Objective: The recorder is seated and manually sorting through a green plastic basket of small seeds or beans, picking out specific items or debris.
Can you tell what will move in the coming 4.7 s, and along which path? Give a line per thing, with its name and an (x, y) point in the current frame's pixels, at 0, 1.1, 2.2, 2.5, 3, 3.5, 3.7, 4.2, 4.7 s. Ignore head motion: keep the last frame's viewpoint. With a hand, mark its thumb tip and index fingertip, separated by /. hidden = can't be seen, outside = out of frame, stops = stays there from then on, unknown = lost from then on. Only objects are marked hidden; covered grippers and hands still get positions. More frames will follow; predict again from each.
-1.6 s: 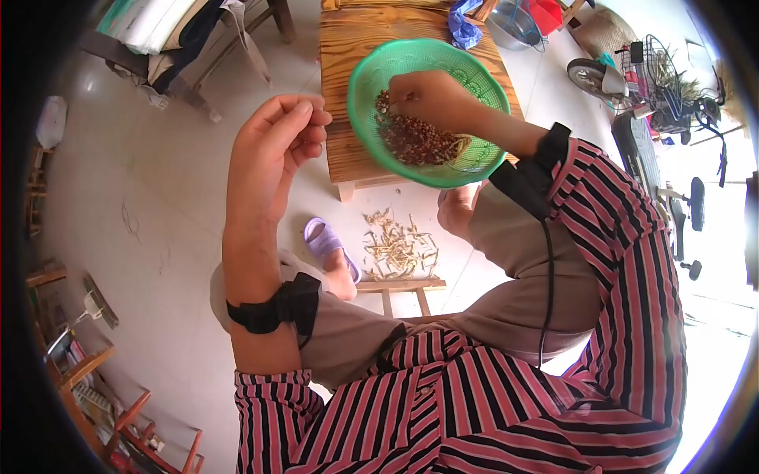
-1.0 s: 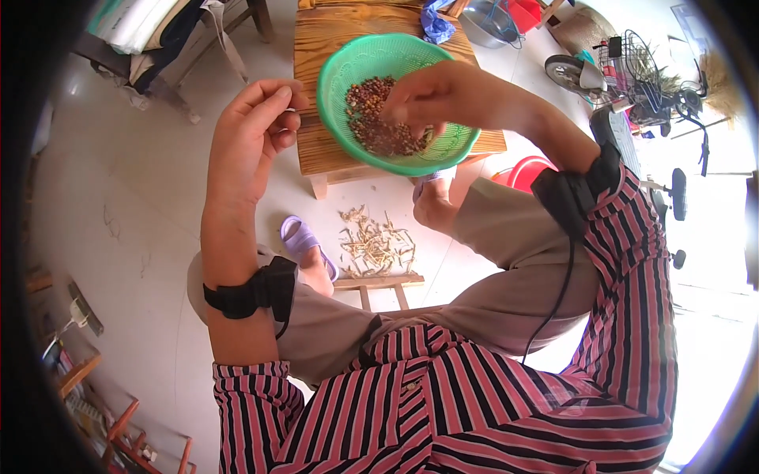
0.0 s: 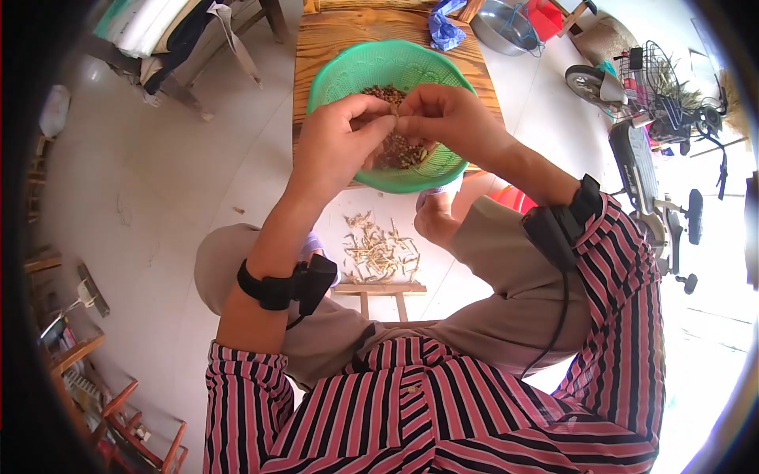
dried bean pod: (395, 116) (395, 113) (395, 110) (393, 105) (373, 100) hidden hidden hidden hidden
dried bean pod: hidden hidden hidden hidden (431, 147) (398, 117) stops
left hand: (390, 121)/(390, 119) (389, 114)/(389, 115) (387, 105)/(385, 109) (387, 95)/(387, 103) (358, 78)/(367, 79) (377, 107)/(379, 103) (392, 107)/(394, 109) (391, 106)/(381, 108) (387, 103)/(383, 106)
right hand: (402, 128)/(405, 124) (397, 127)/(402, 129) (405, 111)/(404, 112) (399, 115)/(399, 113) (440, 148)/(429, 143) (408, 126)/(410, 121) (403, 121)/(403, 112) (399, 122)/(410, 123) (406, 119)/(402, 115)

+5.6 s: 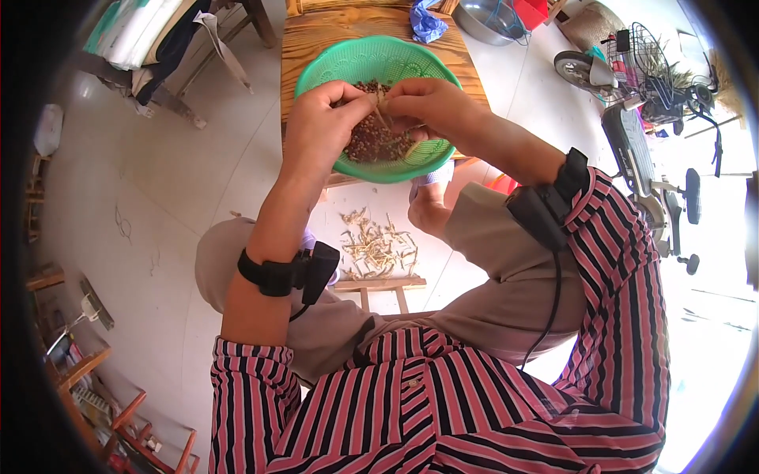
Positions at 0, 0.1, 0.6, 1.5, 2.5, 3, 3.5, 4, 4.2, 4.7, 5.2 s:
dried bean pod: hidden hidden hidden hidden (377, 99) (380, 94) (378, 103) (382, 101) (343, 85) (313, 106) (319, 106)
left hand: (370, 96)/(370, 107) (371, 97)/(370, 107) (369, 88)/(371, 95) (307, 69)/(316, 74) (369, 102)/(370, 103) (371, 95)/(371, 101) (369, 94)/(366, 100) (365, 79)/(369, 88) (332, 67)/(341, 74) (308, 85)/(315, 88) (311, 78)/(324, 86)
right hand: (385, 106)/(386, 111) (388, 102)/(388, 105) (384, 107)/(380, 107) (411, 135)/(408, 130) (382, 109)/(387, 115) (384, 101)/(387, 105) (397, 104)/(397, 108) (388, 90)/(391, 101) (406, 126)/(402, 121) stops

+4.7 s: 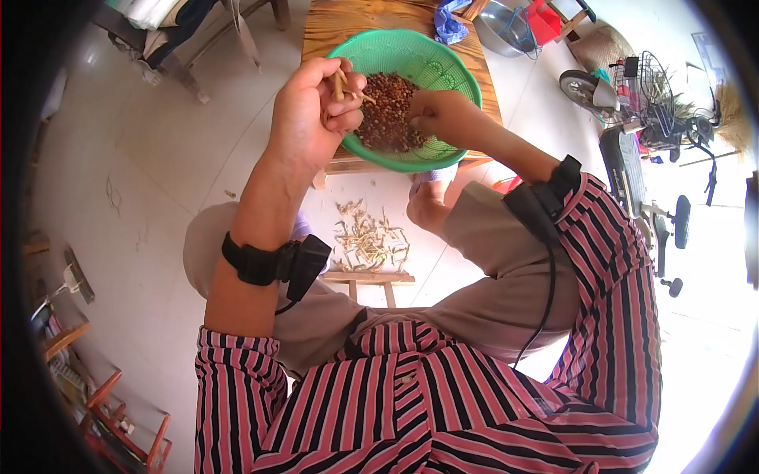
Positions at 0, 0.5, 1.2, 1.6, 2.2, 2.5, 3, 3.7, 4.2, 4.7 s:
dried bean pod: (340, 85) (344, 86) (353, 118) hidden hidden hidden hidden hidden hidden hidden
dried bean pod: hidden hidden hidden (434, 105) (408, 92) (408, 94) (397, 88) (404, 87) (398, 103) hidden
left hand: (338, 64)/(344, 67) (340, 58)/(353, 68) (357, 75)/(369, 98) (393, 239)/(424, 222) (402, 96)/(401, 95) (403, 98)/(402, 100) (393, 94)/(394, 98) (387, 84)/(389, 86) (387, 103)/(394, 100) (394, 176)/(404, 169)
right hand: (417, 124)/(416, 121) (424, 117)/(418, 116) (438, 120)/(432, 116) (440, 99)/(434, 98) (421, 93)/(414, 94) (419, 98)/(412, 96) (404, 97)/(394, 91) (426, 82)/(414, 87) (426, 72)/(423, 81) (427, 114)/(427, 106)

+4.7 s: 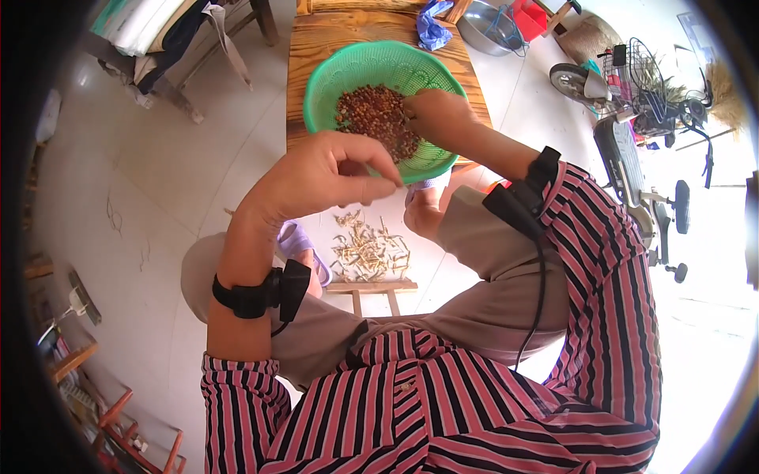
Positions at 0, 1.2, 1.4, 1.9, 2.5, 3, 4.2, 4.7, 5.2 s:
dried bean pod: hidden (407, 102) (404, 104) (403, 109) (395, 110) (387, 106) (386, 226) hidden hidden
left hand: (382, 193)/(391, 184) (395, 106)/(398, 105) (397, 111)/(399, 109) (396, 115)/(397, 116) (389, 117)/(391, 118) (382, 107)/(379, 110) (366, 200)/(385, 189) (372, 209)/(384, 192) (327, 115)/(332, 114)
right hand: (415, 123)/(415, 114) (416, 110)/(414, 102) (417, 116)/(414, 110) (413, 121)/(407, 115) (403, 120)/(397, 117) (403, 115)/(394, 110) (407, 100)/(405, 101) (409, 120)/(411, 112) (410, 109)/(413, 109)

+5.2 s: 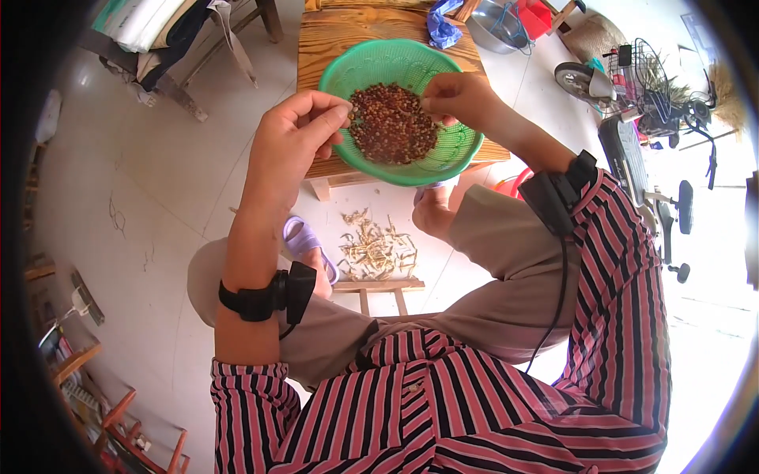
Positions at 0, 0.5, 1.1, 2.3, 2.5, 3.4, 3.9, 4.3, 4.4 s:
dried bean pod: hidden (405, 107) (400, 105) (380, 93) hidden hidden hidden hidden hidden
left hand: (346, 111)/(351, 110) (397, 108)/(397, 104) (394, 108)/(397, 110) (370, 86)/(377, 91) (335, 78)/(340, 83) (349, 122)/(353, 117) (326, 108)/(334, 106) (332, 107)/(338, 107) (337, 105)/(343, 106)
right hand: (427, 107)/(429, 107) (412, 113)/(414, 110) (408, 110)/(411, 108) (420, 93)/(414, 95) (420, 98)/(417, 97) (414, 119)/(407, 106) (427, 104)/(423, 110) (420, 111)/(418, 110) (423, 112)/(419, 105)

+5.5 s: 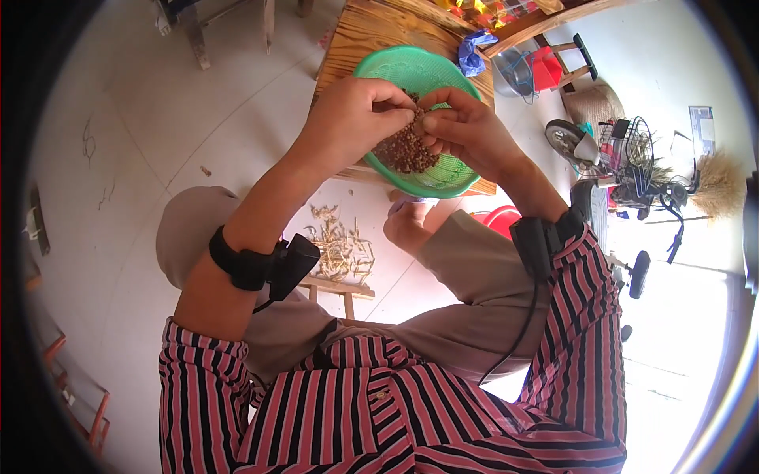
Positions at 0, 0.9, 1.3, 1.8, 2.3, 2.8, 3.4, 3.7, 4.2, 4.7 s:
dried bean pod: (419, 116) (424, 110) (418, 104) (414, 103) (389, 159) hidden hidden hidden hidden hidden
left hand: (409, 115)/(407, 110) (416, 112)/(412, 114) (415, 105)/(412, 111) (410, 99)/(409, 105) (380, 137)/(386, 140) (376, 117)/(378, 108) (370, 106)/(370, 100) (367, 103)/(366, 100) (379, 105)/(380, 102) (399, 101)/(396, 99)
right hand: (430, 121)/(421, 109) (429, 120)/(427, 110) (427, 115)/(427, 106) (425, 106)/(421, 101) (427, 101)/(424, 104) (412, 116)/(410, 107) (411, 115)/(408, 108) (420, 105)/(416, 107) (436, 97)/(425, 98) (469, 83)/(424, 82)

